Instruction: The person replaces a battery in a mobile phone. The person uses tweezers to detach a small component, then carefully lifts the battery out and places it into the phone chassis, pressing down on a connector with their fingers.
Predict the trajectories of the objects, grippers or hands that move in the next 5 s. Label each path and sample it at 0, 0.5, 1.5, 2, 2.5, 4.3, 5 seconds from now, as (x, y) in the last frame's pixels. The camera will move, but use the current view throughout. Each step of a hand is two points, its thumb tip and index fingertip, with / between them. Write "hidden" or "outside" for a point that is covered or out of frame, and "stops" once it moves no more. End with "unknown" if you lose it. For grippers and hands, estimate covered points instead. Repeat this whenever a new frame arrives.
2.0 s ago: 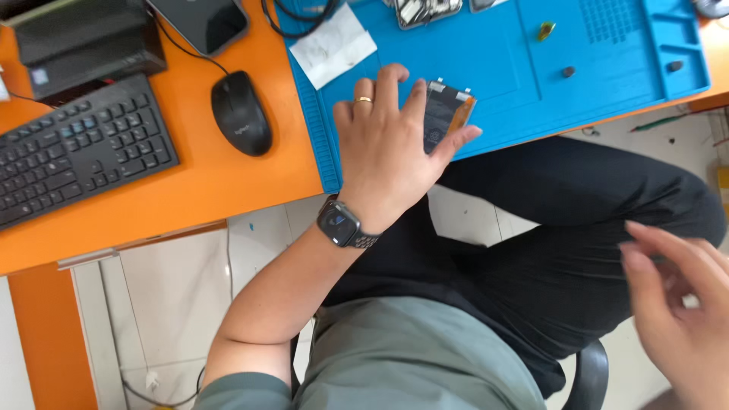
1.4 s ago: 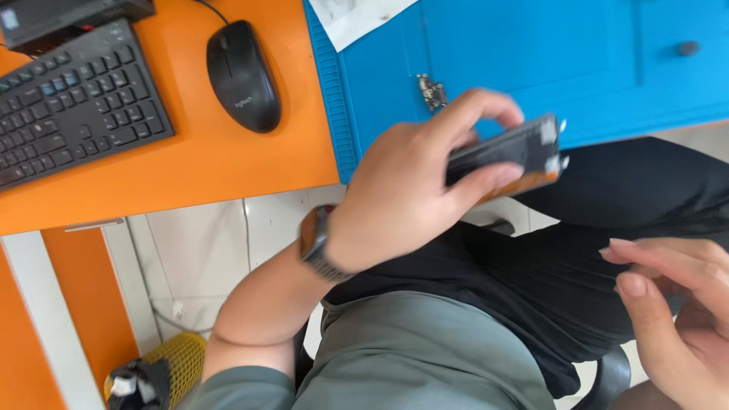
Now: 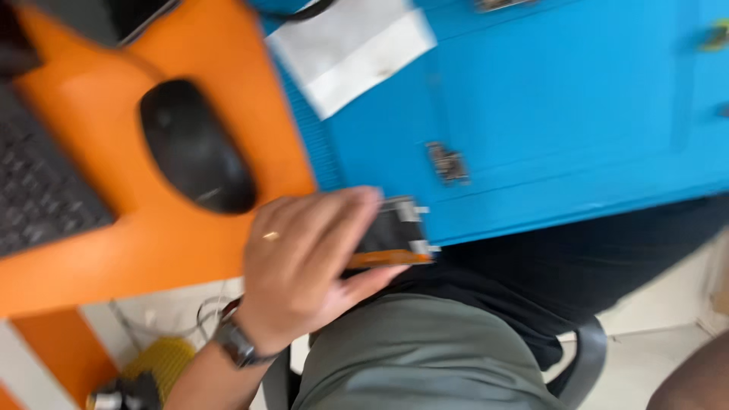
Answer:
black phone battery with orange strip: (382, 235) (344, 217) (344, 221) (348, 223) (347, 228) (342, 223) (319, 229)
metal tweezers: hidden hidden (409, 241) (417, 243) (474, 268) (578, 184) hidden
left hand: (399, 264)/(362, 194) (371, 257)/(344, 186) (368, 260)/(349, 189) (371, 261)/(355, 193) (363, 252)/(353, 202) (350, 243)/(351, 198) (317, 227)/(325, 200)

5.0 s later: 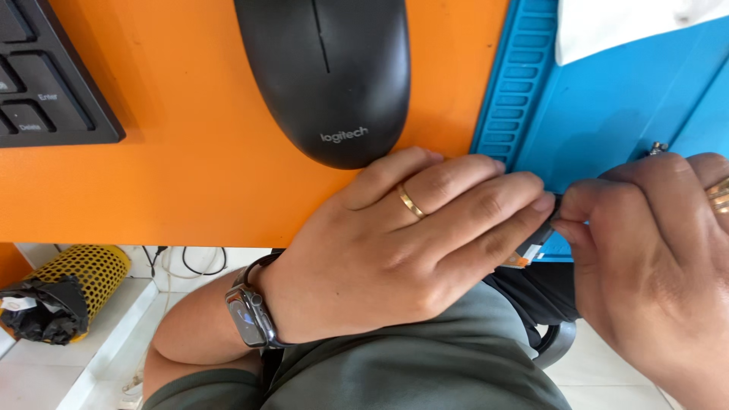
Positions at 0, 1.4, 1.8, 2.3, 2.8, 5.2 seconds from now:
black phone battery with orange strip: (526, 237) (543, 228) (535, 207) (528, 207) (528, 205) (395, 177)
left hand: (535, 237)/(539, 194) (528, 237)/(552, 192) (533, 224)/(555, 195) (538, 232)/(559, 194) (539, 239)/(564, 193) (389, 217)/(422, 150)
right hand: (562, 221)/(582, 213) (606, 239)/(618, 231) (563, 220)/(579, 211) (575, 224)/(586, 223) (585, 228)/(587, 226) unknown

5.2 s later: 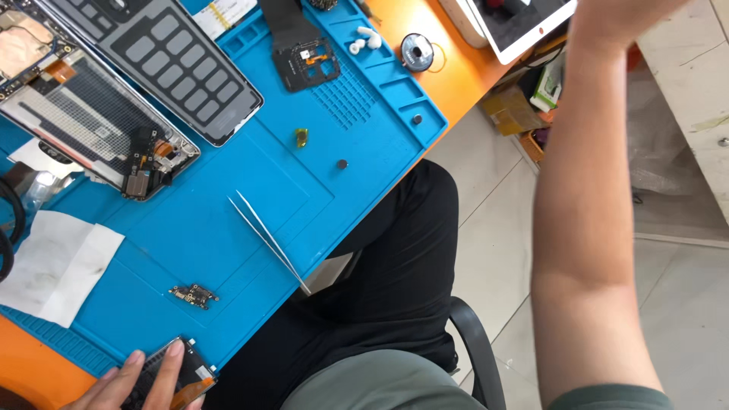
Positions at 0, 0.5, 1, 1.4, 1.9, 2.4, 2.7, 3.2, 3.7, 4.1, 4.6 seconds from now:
black phone battery with orange strip: (173, 380) (164, 390) outside (183, 361) (167, 371) (147, 337) (161, 349) (176, 341) stops
metal tweezers: (270, 241) (270, 241) (270, 241) (270, 241) (342, 233) (332, 298) (264, 342) (262, 351) (246, 360) (252, 356) (249, 351)
left hand: (204, 403)/(174, 350) outside/(150, 357) outside/(88, 387) (195, 367)/(125, 345) (156, 385)/(134, 361) (150, 363)/(167, 332) (131, 383)/(137, 343) (162, 385)/(148, 366) (166, 386)/(149, 370) (169, 381)/(149, 369) (167, 377)/(149, 367)

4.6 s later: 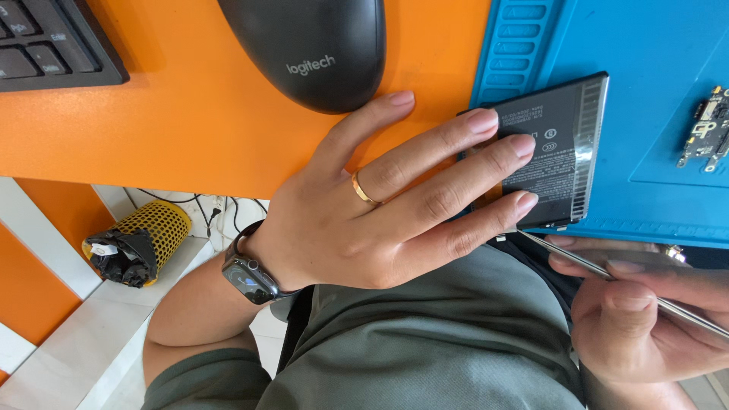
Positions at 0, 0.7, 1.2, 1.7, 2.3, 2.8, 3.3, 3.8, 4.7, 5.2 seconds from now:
black phone battery with orange strip: (538, 157) (536, 160) (531, 157) (537, 158) (580, 189) (580, 189) (580, 189) (580, 189) (580, 189) (553, 199)
metal tweezers: (632, 287) (624, 312) (653, 328) outside outside stops
small circuit board: (709, 129) (709, 129) (709, 129) (709, 129) (709, 129) outside outside outside outside outside
left hand: (513, 207)/(540, 187) (504, 214)/(535, 188) (507, 218)/(531, 191) (530, 308)/(567, 244) unknown
right hand: (637, 289)/(628, 272) (613, 305)/(613, 288) (669, 349)/(653, 316) outside unknown

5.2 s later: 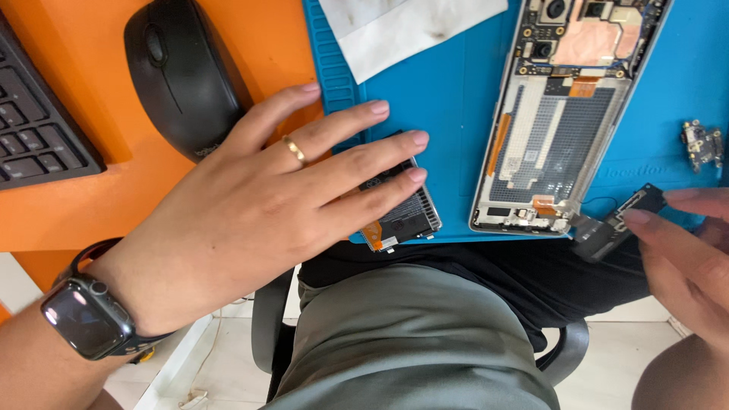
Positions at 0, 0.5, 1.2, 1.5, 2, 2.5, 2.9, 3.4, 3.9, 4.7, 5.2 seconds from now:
black phone battery with orange strip: (393, 205) (374, 217) (684, 336) (539, 250) (625, 214) (629, 183) (609, 181) (594, 172) (574, 164) (562, 153) (559, 148)
open phone chassis: (560, 112) (560, 112) (560, 112) (574, 103) (586, 92) (586, 90) (581, 95) (574, 92) (582, 95) (588, 95) (579, 103)
left hand: (327, 182)/(410, 168) (370, 247)/(375, 169) (520, 331)/(535, 185) (492, 287)/(512, 161) (491, 229)/(510, 153) (485, 213)/(507, 143) (488, 227)/(504, 149) (477, 218)/(501, 148) (489, 226)/(509, 151) (518, 279)/(528, 165) (546, 255)/(540, 146)
right hand: (645, 223)/(639, 216) (684, 287)/(688, 264) outside/(692, 285) (581, 256)/(552, 235) (669, 189)/(682, 150) (642, 207)/(640, 164) (646, 171)/(689, 174) (638, 159)/(645, 159) (606, 153)/(639, 164) (651, 173)/(641, 143) (645, 139)/(637, 97)

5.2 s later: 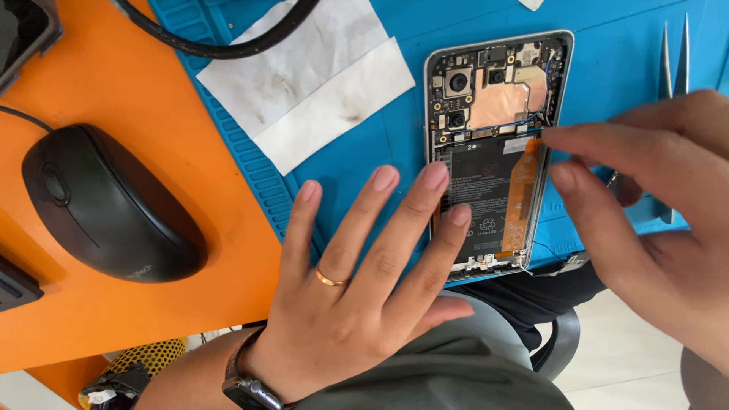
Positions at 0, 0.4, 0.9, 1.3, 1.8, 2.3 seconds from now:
left hand: (490, 315)/(464, 208) (476, 308)/(453, 214) (468, 301)/(453, 217) (458, 290)/(447, 215) (454, 288)/(444, 216) (452, 293)/(440, 218)
right hand: (567, 176)/(555, 131) (563, 149)/(556, 124) (567, 130)/(560, 121) (560, 130)/(553, 128) (561, 127)/(550, 113) (531, 141)/(538, 112)

